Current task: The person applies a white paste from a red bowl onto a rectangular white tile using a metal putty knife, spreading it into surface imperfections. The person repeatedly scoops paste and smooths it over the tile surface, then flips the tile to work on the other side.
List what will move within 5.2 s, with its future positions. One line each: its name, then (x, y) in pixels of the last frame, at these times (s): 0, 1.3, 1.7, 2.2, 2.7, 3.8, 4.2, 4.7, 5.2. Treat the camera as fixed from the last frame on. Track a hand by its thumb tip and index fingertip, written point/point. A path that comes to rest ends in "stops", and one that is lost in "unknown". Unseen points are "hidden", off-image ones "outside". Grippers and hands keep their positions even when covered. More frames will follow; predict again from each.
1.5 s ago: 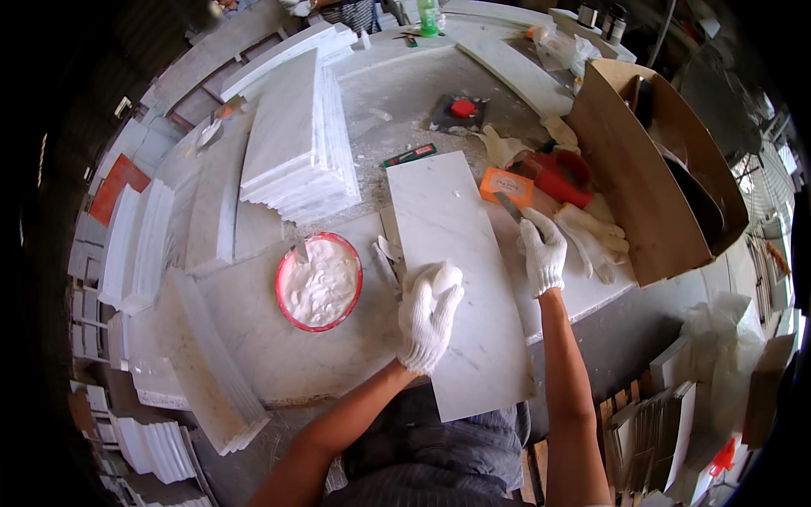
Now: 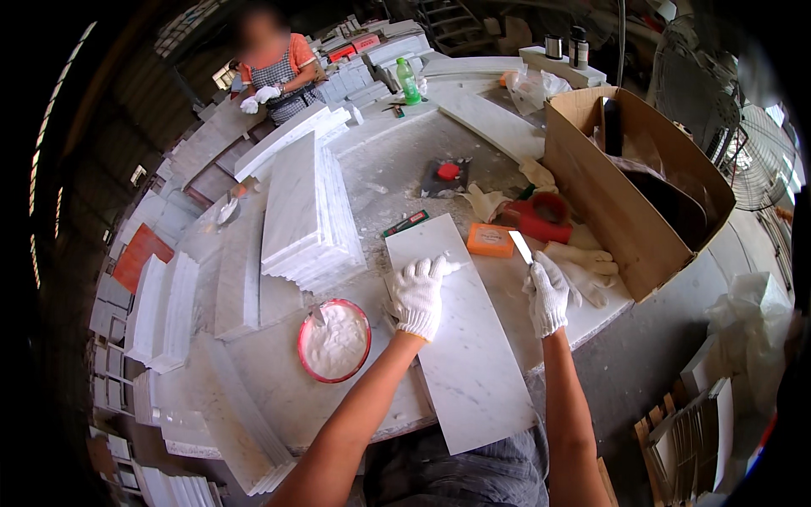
metal putty blade: (522, 248) (523, 249) (522, 249) (522, 249) (524, 249) (528, 248) (533, 245) (495, 263) (461, 263)
small white glue bottle with nozzle: (447, 267) (449, 269) (449, 269) (450, 269) (452, 269) (449, 263) (421, 276) (422, 309) (428, 310)
left hand: (436, 275)/(438, 260) (441, 275)/(444, 260) (440, 274)/(444, 260) (442, 276)/(442, 260) (440, 276)/(444, 258) (437, 274)/(434, 258) (430, 286)/(410, 274) (431, 317)/(416, 303) (433, 318)/(419, 306)
right hand: (535, 266)/(534, 255) (536, 265)/(534, 254) (536, 266)/(534, 254) (535, 266)/(534, 254) (537, 265)/(534, 254) (542, 266)/(541, 253) (540, 265)/(537, 253) (505, 276)/(499, 253) (470, 271)/(467, 260)

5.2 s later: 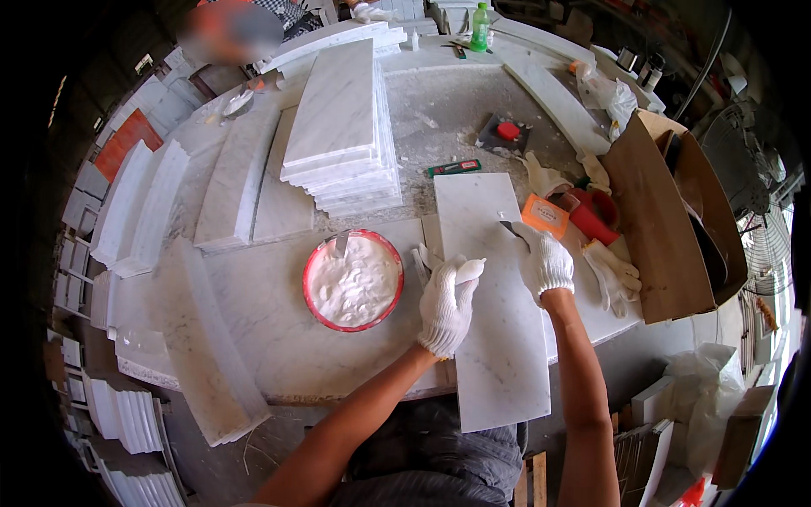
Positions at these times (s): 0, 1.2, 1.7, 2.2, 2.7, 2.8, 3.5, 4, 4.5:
metal putty blade: (512, 229) (503, 228) (504, 231) (506, 271) stops
small white glue bottle with nozzle: (470, 270) (470, 269) (470, 268) (475, 205) (469, 207) (474, 207) stops
left hand: (472, 280)/(463, 263) (471, 280)/(465, 265) (472, 278)/(468, 264) (470, 213)/(467, 196) (452, 212)/(458, 196) (455, 212)/(464, 195) stops
right hand: (521, 241)/(518, 228) (510, 245)/(506, 231) (507, 251)/(506, 234) (513, 297)/(516, 273) stops

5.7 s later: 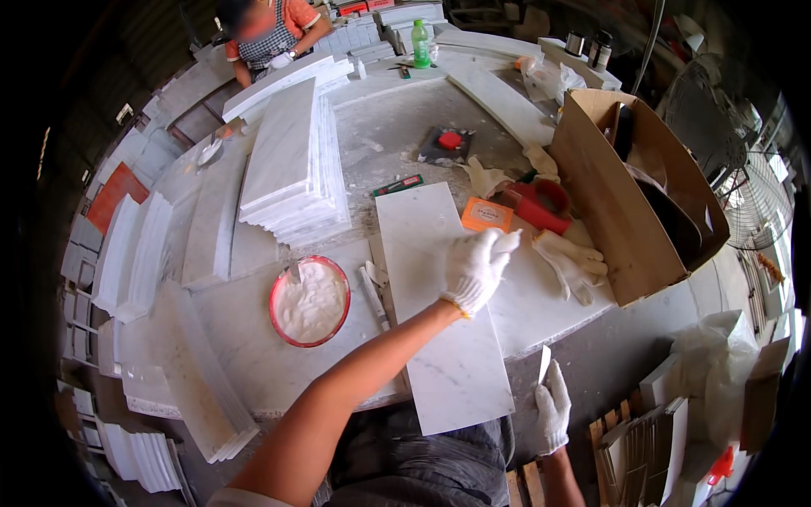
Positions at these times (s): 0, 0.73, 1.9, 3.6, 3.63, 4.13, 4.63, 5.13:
metal putty blade: (545, 365) (538, 360) (574, 356) (504, 376) (514, 368) (497, 303) (445, 261) (440, 262)
left hand: (508, 248)/(499, 237) (521, 253)/(515, 238) outside/(509, 485) (395, 443)/(387, 432) (389, 442)/(380, 428) (452, 387)/(457, 355) (456, 377)/(458, 353) (456, 378)/(457, 354)
right hand: (541, 388)/(552, 363) (532, 382)/(541, 359) (564, 375)/(561, 365) (512, 391)/(507, 382) (519, 385)/(513, 378) (507, 326)/(506, 310) (473, 264)/(464, 254) (468, 265)/(458, 256)

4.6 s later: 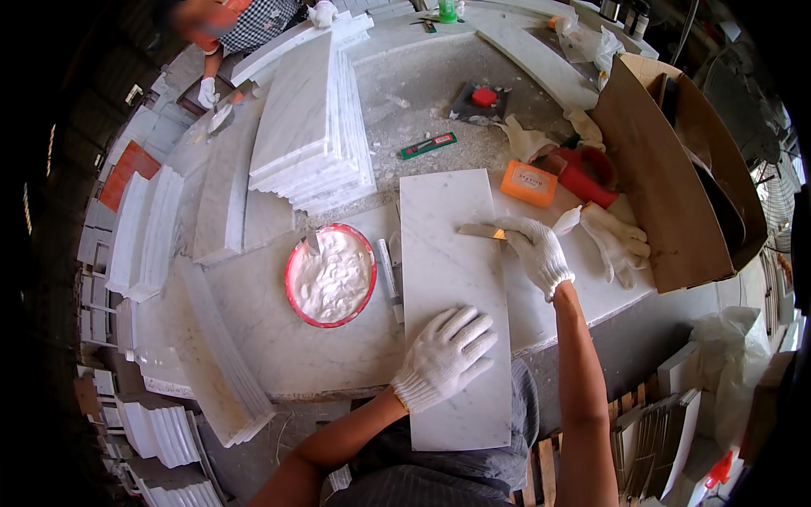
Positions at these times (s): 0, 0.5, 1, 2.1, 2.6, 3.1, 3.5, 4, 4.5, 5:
metal putty blade: (480, 231) (475, 232) (477, 236) (470, 205) (465, 211) (466, 233) (470, 220) (554, 258) (566, 259) (563, 255)
left hand: (489, 362)/(493, 336) (489, 363)/(493, 337) (490, 362)/(493, 338) (491, 359)/(493, 336) (489, 359)/(491, 337) (489, 358)/(491, 336) (491, 355)/(493, 334) (500, 356)/(506, 312) (508, 258)/(494, 216) (469, 205)/(440, 171)
right hand: (511, 235)/(501, 223) (507, 236)/(496, 225) (510, 249)/(497, 232) (499, 220)/(488, 202) (499, 225)/(482, 207) (500, 245)/(484, 228) (503, 233)/(489, 216) (562, 283)/(562, 263) (569, 287)/(579, 263) (566, 285)/(575, 261)

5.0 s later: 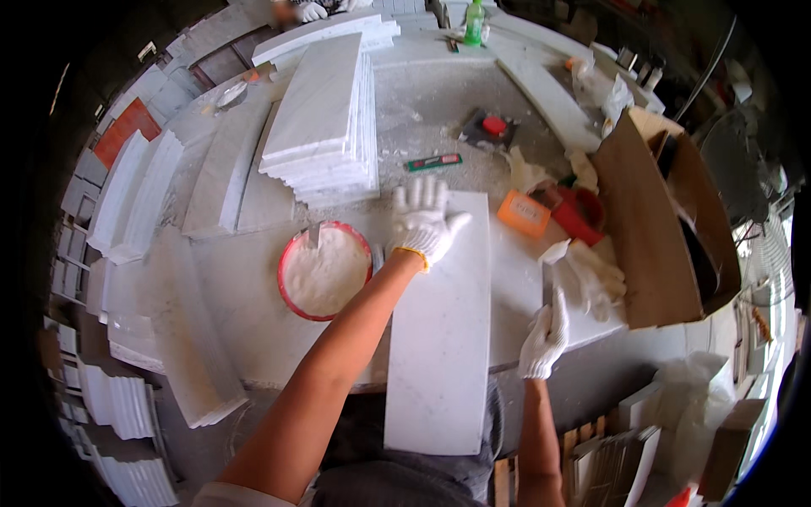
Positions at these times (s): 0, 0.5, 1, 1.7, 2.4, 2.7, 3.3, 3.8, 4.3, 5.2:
small crumpled white squeeze bottle: hidden hidden hidden hidden hidden (380, 209) (438, 227) (454, 240) (468, 232) (465, 234)
left hand: (469, 225)/(447, 189) (496, 409)/(509, 363) (494, 255)/(482, 214) (484, 327)/(481, 291) (413, 266)/(402, 250) (389, 243)/(381, 228) (443, 226)/(443, 223) (452, 264)/(449, 241) (469, 233)/(458, 236) (447, 237)/(455, 233)

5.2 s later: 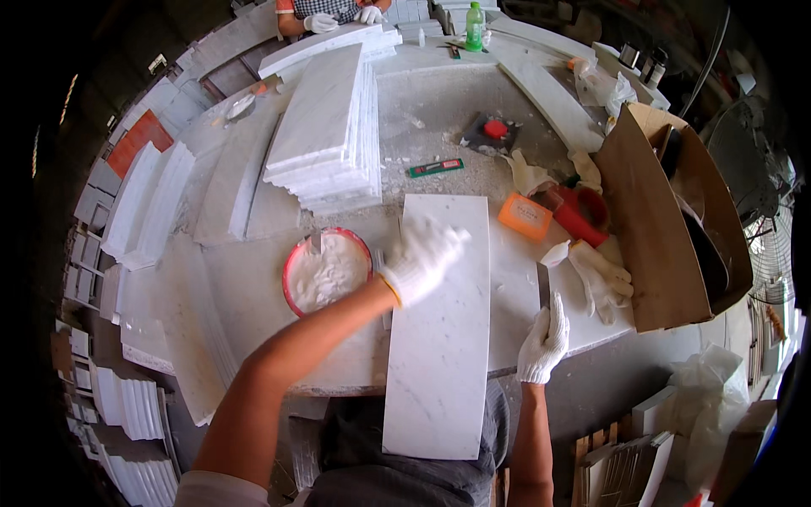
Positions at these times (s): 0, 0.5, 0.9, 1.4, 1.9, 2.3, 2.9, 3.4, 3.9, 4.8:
metal putty blade: (544, 286) (542, 286) (533, 283) (467, 235) (462, 235) (462, 236) (490, 251) (529, 294) (540, 286) (567, 377)
small crumpled white squeeze bottle: (459, 237) (388, 233) (380, 233) stops
left hand: (440, 242)/(448, 237) (394, 230)/(372, 227) (476, 310)/(473, 262) (467, 358)/(470, 315) (468, 358)/(470, 316) (469, 356)/(470, 315) (474, 351)/(476, 312) (454, 204)/(434, 176) (490, 334)/(499, 286) (344, 392)/(355, 382)
right hand: (543, 315)/(552, 295) (543, 314)/(554, 294) (532, 312)/(539, 290) (487, 257)/(484, 236) (485, 254)/(481, 237) (488, 255)/(480, 237) (511, 281)/(509, 257) (526, 325)/(538, 302) (534, 316)/(553, 294) (550, 399)/(544, 396)

